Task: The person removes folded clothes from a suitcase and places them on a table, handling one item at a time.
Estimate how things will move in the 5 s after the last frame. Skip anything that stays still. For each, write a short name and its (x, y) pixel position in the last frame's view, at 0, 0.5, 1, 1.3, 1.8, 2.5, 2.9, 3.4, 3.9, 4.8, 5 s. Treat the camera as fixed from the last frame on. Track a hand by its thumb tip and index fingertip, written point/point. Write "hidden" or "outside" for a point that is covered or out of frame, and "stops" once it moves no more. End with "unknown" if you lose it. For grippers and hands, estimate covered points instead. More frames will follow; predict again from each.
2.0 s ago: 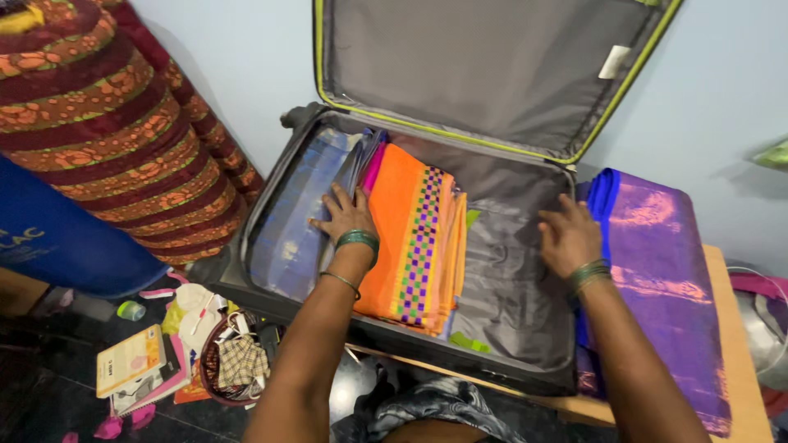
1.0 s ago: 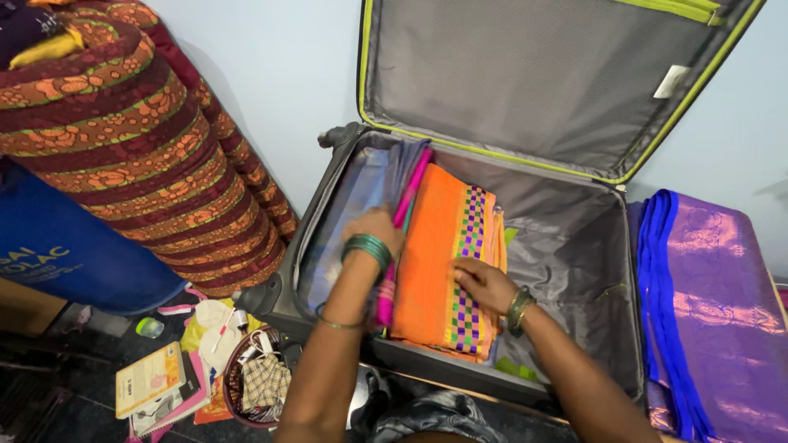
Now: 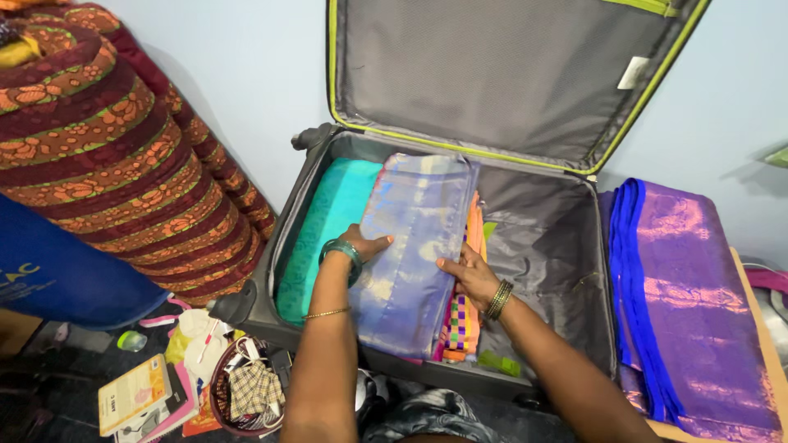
lavender-blue and gold silk saree: (412, 252) (497, 236) (682, 285) (685, 291) (674, 406) stops
orange saree with checkered border: (465, 308) (465, 308) (465, 308) (465, 308) (465, 308) (465, 308) (465, 308) (465, 308) (448, 262) (489, 229) (553, 218)
left hand: (392, 241)/(351, 229) (444, 225)/(447, 182) (639, 269)/(629, 220) (656, 285)/(629, 225) (728, 397)/(708, 331) (716, 400)/(696, 333) (581, 280)/(574, 268) (414, 256)/(388, 237) (421, 264)/(388, 244) (453, 243)/(456, 212) (495, 237)/(494, 202)
right hand: (439, 261)/(438, 246) (559, 232)/(549, 202) (764, 266)/(750, 247) (746, 283)/(747, 267) (677, 275)/(695, 237) (641, 274)/(645, 236) (649, 269)/(653, 233) (572, 256)/(571, 233) (461, 276)/(466, 285) (510, 235)/(494, 228) (565, 221)/(557, 205)

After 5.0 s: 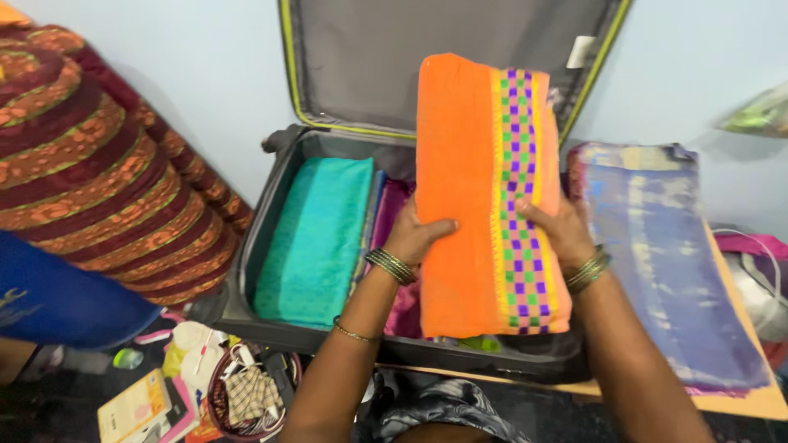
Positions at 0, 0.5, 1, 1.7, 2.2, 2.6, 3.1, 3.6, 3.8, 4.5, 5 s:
orange saree with checkered border: (488, 201) (671, 235) (643, 252) stops
turquoise saree: (314, 240) (314, 240) (314, 240) (314, 240) (314, 240) (314, 240) (311, 236) (339, 245) (361, 244) (398, 241) (586, 202)
left hand: (453, 225)/(452, 192) (621, 246)/(615, 218) (688, 323)/(681, 262) (687, 356)/(692, 306) (675, 350)/(679, 306) (431, 239)/(424, 225) (361, 267)/(351, 244) (387, 257)/(375, 226) (405, 274)/(395, 244) (380, 216)/(369, 227) (510, 197)/(512, 161)
right hand: (520, 205)/(514, 190) (713, 229)/(706, 214) (686, 217)/(732, 176) (601, 221)/(609, 183) (599, 221)/(608, 183) (602, 218)/(613, 181) (536, 196)/(554, 185) (394, 227)/(398, 246) (395, 236)/(406, 248) (418, 214)/(419, 193) (642, 163)/(634, 136)

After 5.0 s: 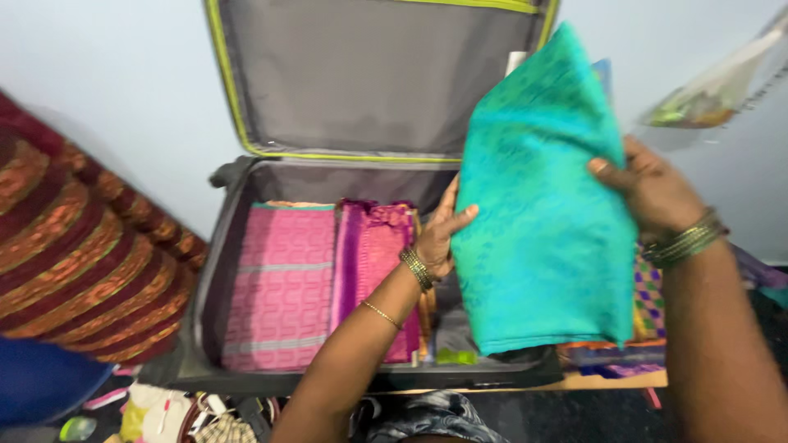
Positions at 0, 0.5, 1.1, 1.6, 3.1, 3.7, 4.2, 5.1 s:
turquoise saree: (544, 209) (605, 248) (605, 238) stops
pink patterned saree with gray stripes: (283, 285) (283, 285) (283, 285) (283, 285) (283, 285) (283, 285) (303, 280) (318, 266)
left hand: (474, 211)/(471, 175) (576, 285)/(532, 255) (627, 292)/(595, 234) (668, 313)/(644, 253) (447, 275)/(428, 254) (291, 289)/(263, 281) (306, 267)/(255, 267) (309, 253)/(311, 250)
right hand: (589, 167)/(578, 142) (636, 208)/(632, 204) (600, 201)/(605, 163) (594, 222)/(592, 184) (574, 212)/(576, 181) (369, 300)/(364, 292) (349, 294)/(346, 285) (355, 290)/(356, 292)

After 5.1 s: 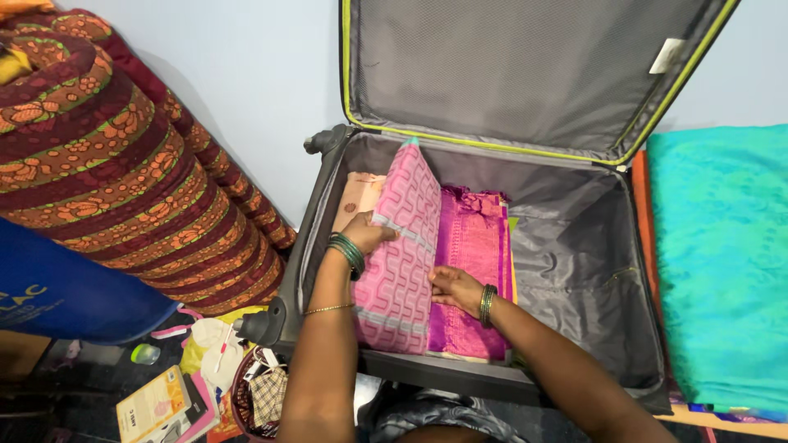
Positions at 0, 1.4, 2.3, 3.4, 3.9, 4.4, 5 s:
pink patterned saree with gray stripes: (400, 249) outside outside outside stops
magenta silk saree: (472, 265) (472, 265) (472, 265) (472, 265) (472, 265) (462, 276) (488, 271)
left hand: (395, 234)/(396, 232) outside outside (740, 216)/(722, 192) (452, 263)/(434, 260) (431, 271)/(418, 270) (474, 258)/(467, 251)
right hand: (430, 277)/(429, 279) outside outside (756, 313)/(767, 301) (780, 307)/(781, 299) outside (516, 270)/(519, 278)

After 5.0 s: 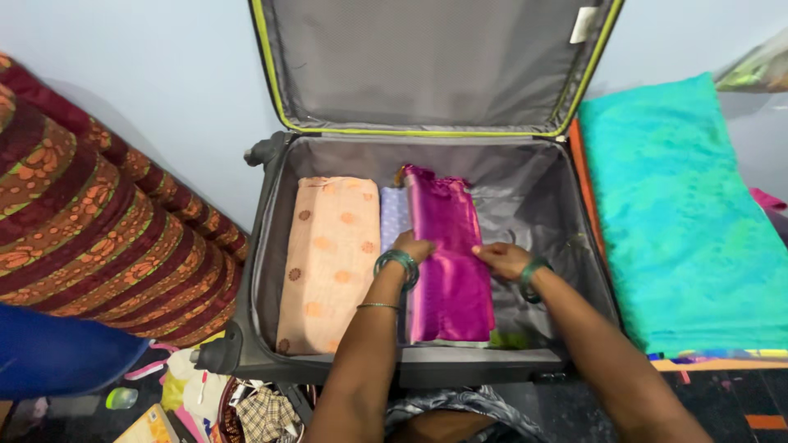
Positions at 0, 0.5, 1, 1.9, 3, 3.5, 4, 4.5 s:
turquoise saree: (683, 219) (683, 219) (683, 219) (683, 219) (683, 219) (698, 213) outside outside
magenta silk saree: (446, 256) (471, 223) (714, 167) outside outside stops
left hand: (432, 245)/(426, 239) (445, 207)/(450, 190) (607, 191)/(597, 111) outside (665, 188)/(640, 166) (633, 209)/(598, 186) outside/(755, 143) outside
right hand: (473, 250)/(479, 257) (510, 212)/(495, 189) (744, 189)/outside outside (745, 242)/(749, 228) (729, 200)/(712, 192) outside outside

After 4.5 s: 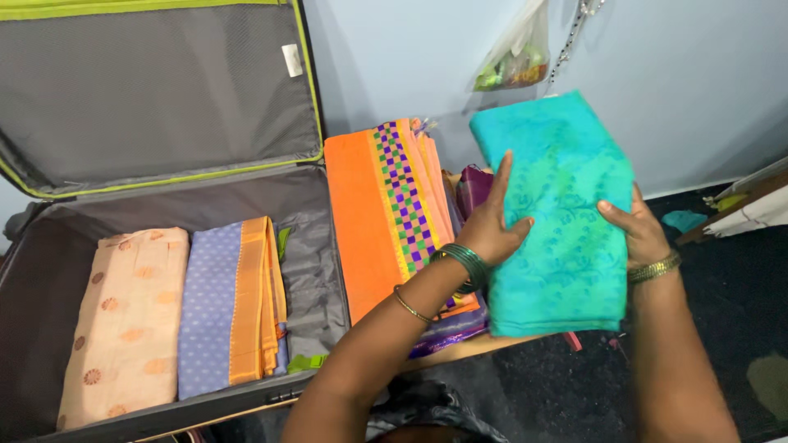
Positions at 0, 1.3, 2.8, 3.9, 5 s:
turquoise saree: (554, 215) (499, 223) stops
peach saree with round motifs: (127, 322) (127, 322) (167, 324) (184, 261) (519, 246)
left hand: (527, 231)/(505, 161) (398, 239)/(386, 206) (156, 322)/(145, 327) (132, 303)/(135, 239) (487, 236)/(465, 190)
right hand: (593, 206)/(593, 178) (488, 244)/(485, 226) (258, 316)/(265, 309) (274, 295)/(276, 250) (534, 233)/(543, 206)

